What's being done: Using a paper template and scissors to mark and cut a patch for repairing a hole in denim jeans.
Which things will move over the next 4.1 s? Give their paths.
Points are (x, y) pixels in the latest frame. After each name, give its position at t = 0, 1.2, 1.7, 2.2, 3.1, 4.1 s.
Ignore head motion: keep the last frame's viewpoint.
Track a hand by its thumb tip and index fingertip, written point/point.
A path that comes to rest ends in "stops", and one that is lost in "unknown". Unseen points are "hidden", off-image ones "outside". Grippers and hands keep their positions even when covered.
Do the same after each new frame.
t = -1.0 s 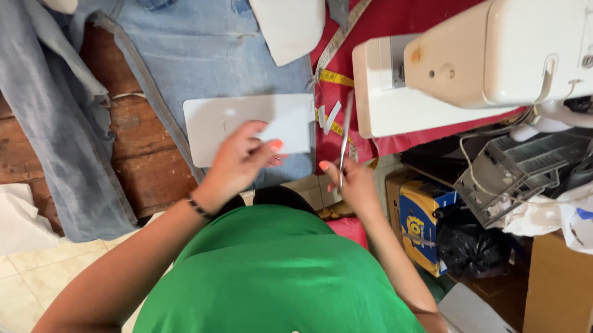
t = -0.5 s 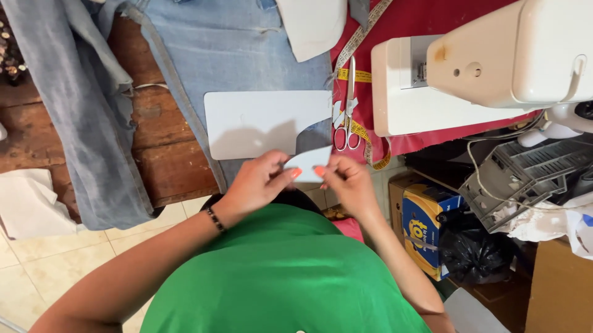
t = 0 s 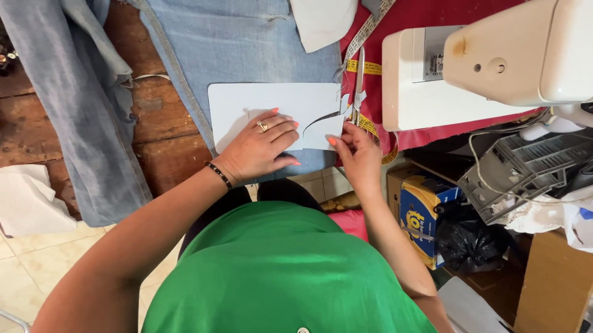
left hand: (303, 157)/(297, 134) (298, 150)/(303, 138) (294, 151)/(308, 138) (293, 150)/(306, 138) (297, 148)/(306, 143) (300, 139)/(300, 135)
right hand: (333, 139)/(344, 126) (333, 133)/(344, 114) (336, 132)/(349, 115) (336, 131)/(347, 123) (336, 130)/(346, 125) (315, 137)/(310, 123)

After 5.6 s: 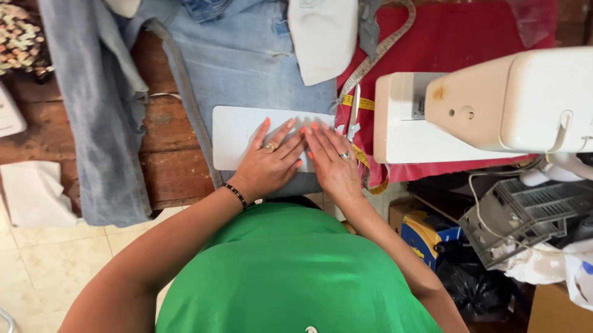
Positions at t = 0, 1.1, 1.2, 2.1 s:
right hand: (306, 149)/(305, 131) (317, 83)/(338, 59) (311, 64)/(339, 39) (286, 85)/(282, 87)

